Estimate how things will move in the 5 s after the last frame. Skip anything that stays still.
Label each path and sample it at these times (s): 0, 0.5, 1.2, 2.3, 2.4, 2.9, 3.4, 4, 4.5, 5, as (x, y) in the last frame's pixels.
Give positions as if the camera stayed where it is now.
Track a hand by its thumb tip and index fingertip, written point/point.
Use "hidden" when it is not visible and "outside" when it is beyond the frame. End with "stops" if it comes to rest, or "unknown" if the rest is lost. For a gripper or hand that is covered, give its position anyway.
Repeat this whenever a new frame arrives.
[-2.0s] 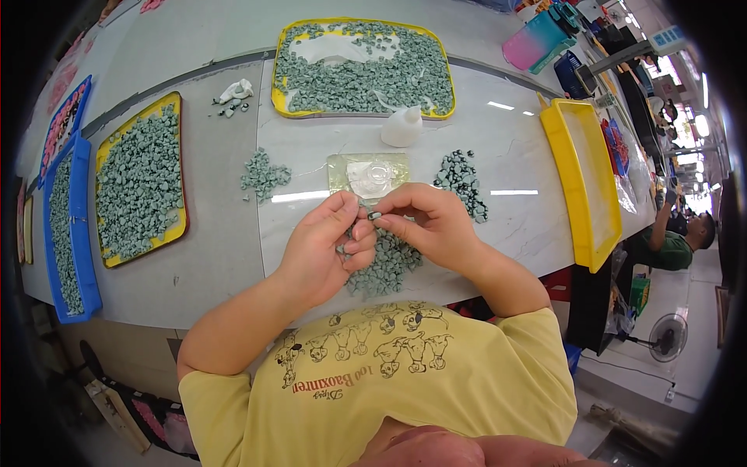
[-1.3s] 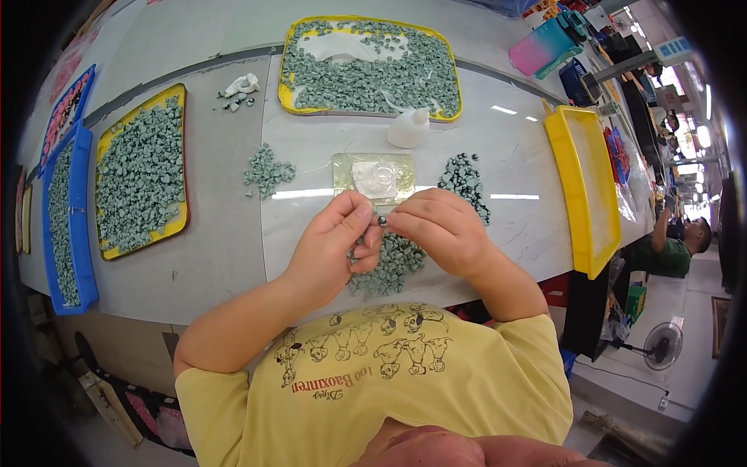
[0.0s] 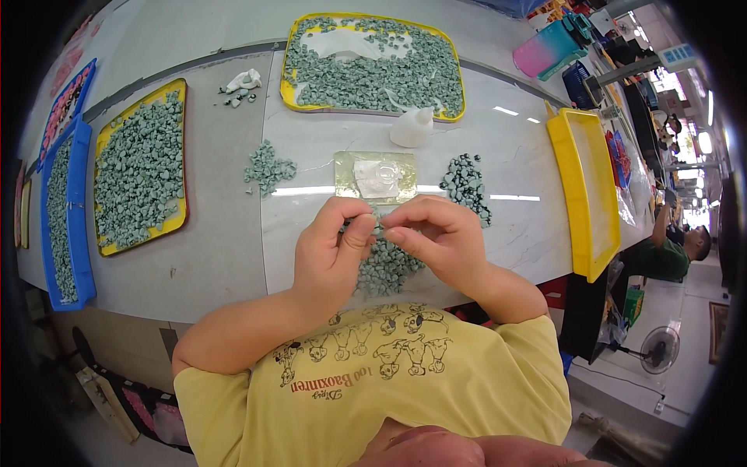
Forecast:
small green and black plastic part: (379, 231) (387, 233) (390, 200) (381, 207) (381, 207) (369, 214) (364, 214) (368, 192) hidden hidden
small green and black plastic part: hidden hidden hidden hidden hidden hidden hidden hidden (432, 192) (414, 180)
left hand: (365, 221)/(365, 219) (376, 222)/(375, 220) (364, 206)/(366, 211) (359, 203)/(359, 229) (359, 203)/(359, 229) (352, 205)/(351, 231) (352, 215)/(351, 233) (357, 205)/(365, 218) (380, 217)/(379, 231) (363, 198)/(368, 205)
right hand: (391, 235)/(388, 221) (392, 237)/(394, 228) (402, 214)/(399, 202) (391, 215)/(394, 204) (390, 216)/(392, 206) (377, 223)/(379, 216) (370, 222)/(370, 215) (443, 201)/(438, 190) (439, 200)/(432, 189) (425, 191)/(417, 176)

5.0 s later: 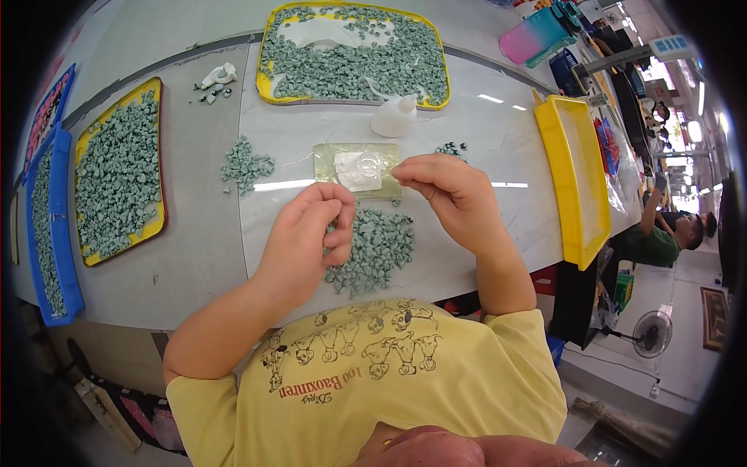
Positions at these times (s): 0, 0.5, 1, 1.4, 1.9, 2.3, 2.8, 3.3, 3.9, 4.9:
small green and black plastic part: (397, 175) (393, 171) (378, 198) (365, 221) (363, 166) (354, 171) (376, 173) (371, 194) (346, 219) hidden
handful of small green plastic caps: (331, 225) (328, 226) (325, 227) (323, 228) (294, 214) (293, 221) (331, 211) (338, 209) (337, 221) hidden
left hand: (339, 198)/(346, 205) (333, 189)/(322, 221) (362, 210)/(373, 223) (354, 218)/(359, 231) (292, 184)/(310, 182) (293, 181)/(317, 178) (325, 194)/(341, 192) (328, 191)/(333, 213) (329, 201)/(324, 236) (321, 204)/(321, 238)
right hand: (410, 187)/(401, 171) (413, 179)/(397, 164) (390, 210)/(380, 197) (375, 224)/(370, 213) (386, 187)/(374, 170) (379, 189)/(363, 174) (388, 179)/(388, 180) (382, 204)/(381, 194) (362, 232)/(354, 222) (384, 188)/(370, 177)

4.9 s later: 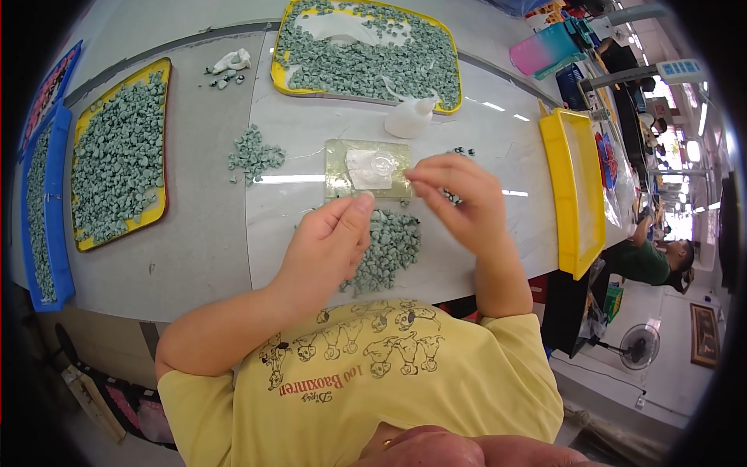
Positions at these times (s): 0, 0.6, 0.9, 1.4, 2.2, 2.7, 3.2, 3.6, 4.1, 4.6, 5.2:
small green and black plastic part: hidden (442, 190) (427, 196) (392, 213) (386, 171) (386, 185) (363, 214) (358, 219) hidden hidden hidden
small green and black plastic part: hidden hidden hidden hidden hidden hidden hidden hidden hidden (427, 184) (391, 203)
handful of small green plastic caps: hidden hidden hidden hidden (318, 217) (349, 210) (357, 216) hidden hidden hidden hidden
left hand: (363, 201)/(359, 235) (368, 192)/(385, 196) (380, 201)/(393, 196) (385, 214)/(392, 217) (351, 199)/(360, 203) (340, 193)/(344, 211) (348, 199)/(354, 226) (345, 203)/(345, 233) (368, 212)/(369, 235) (361, 197)/(378, 205) (375, 208)/(389, 218)
right hand: (423, 190)/(414, 177) (455, 202)/(445, 190) (429, 203)/(428, 185) (404, 229)/(403, 211) (406, 195)/(394, 174) (395, 199)/(394, 186) (378, 230)/(373, 219) (371, 233)/(364, 224) (449, 186)/(442, 172) (432, 191)/(427, 176) (409, 217)/(402, 197)

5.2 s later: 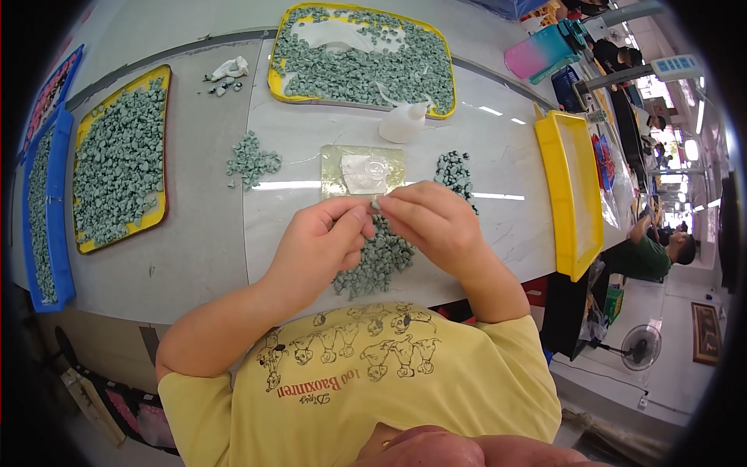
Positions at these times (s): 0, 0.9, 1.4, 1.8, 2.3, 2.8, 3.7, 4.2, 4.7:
small green and black plastic part: (376, 203) (373, 174) (372, 192) (375, 196) (380, 201) (362, 213) (350, 215) hidden hidden
left hand: (360, 208)/(374, 218) (335, 197)/(349, 201) (341, 194)/(340, 234) (350, 202)/(364, 199) (343, 194)/(345, 217) (346, 197)/(349, 223) (337, 209)/(334, 231) (361, 221)/(357, 241) (342, 197)/(357, 198)
right hand: (394, 217)/(385, 197) (393, 191)/(383, 175) (384, 199)/(385, 202) unknown

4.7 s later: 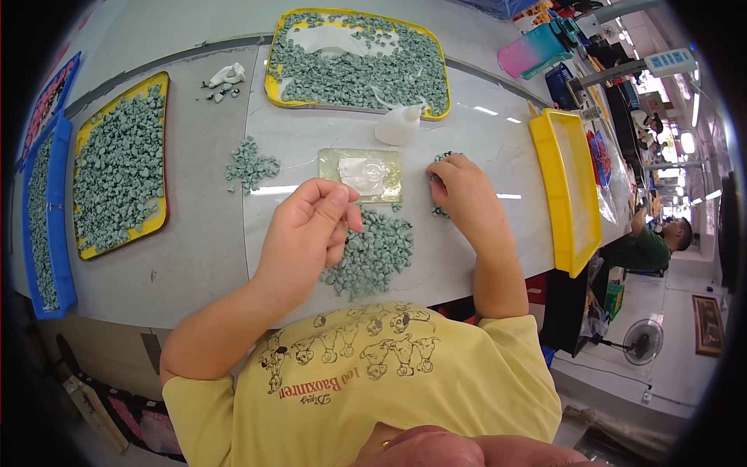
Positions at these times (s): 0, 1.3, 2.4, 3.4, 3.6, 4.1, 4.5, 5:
small green and black plastic part: hidden (379, 175) (360, 198) (357, 219) (359, 218) hidden hidden hidden
left hand: (342, 197)/(356, 198) (344, 204)/(346, 196) (335, 204)/(348, 224) (345, 223)/(341, 235) (351, 222)/(344, 233) (339, 203)/(350, 203) (324, 188)/(345, 193) (349, 214)/(362, 212)
right hand: (439, 182)/(434, 171) (402, 193)/(392, 179) (368, 205)/(371, 200) (363, 228)/(363, 218) (377, 224)/(373, 216) (440, 168)/(437, 159) (437, 176)/(428, 166) (398, 190)/(391, 178)

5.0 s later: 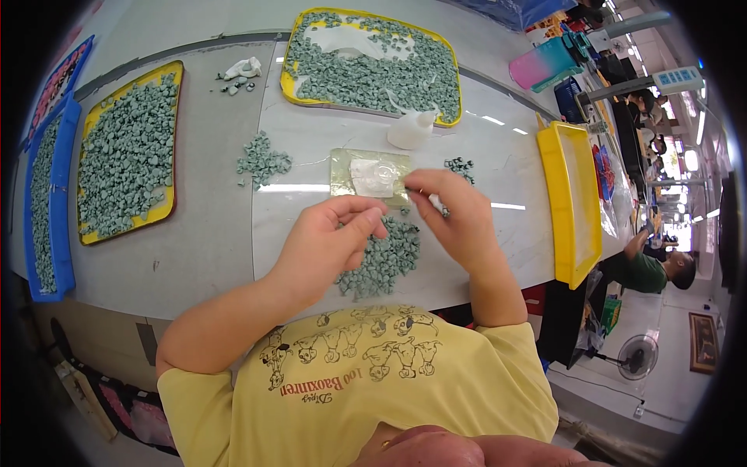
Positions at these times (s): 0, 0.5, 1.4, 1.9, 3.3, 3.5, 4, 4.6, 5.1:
small green and black plastic part: (407, 189) (379, 216) (388, 177) (378, 200) hidden hidden hidden hidden hidden
small green and black plastic part: hidden hidden hidden hidden hidden hidden (490, 189) (475, 234) (500, 202)
left hand: (373, 212)/(385, 211) (368, 217)/(382, 217) (353, 201)/(353, 215) (355, 199)/(351, 226) (362, 218)/(353, 249) (368, 215)/(368, 229) (452, 226)/(463, 231) (476, 233)/(465, 242) (437, 217)/(438, 201)
right hand: (419, 192)/(414, 180) (394, 221)/(387, 208) (409, 198)/(396, 182) (387, 210)/(388, 205) (421, 187)/(416, 172) (460, 171)/(455, 158) (501, 203)/(500, 186) (486, 259)/(498, 243) (503, 218)/(505, 213)

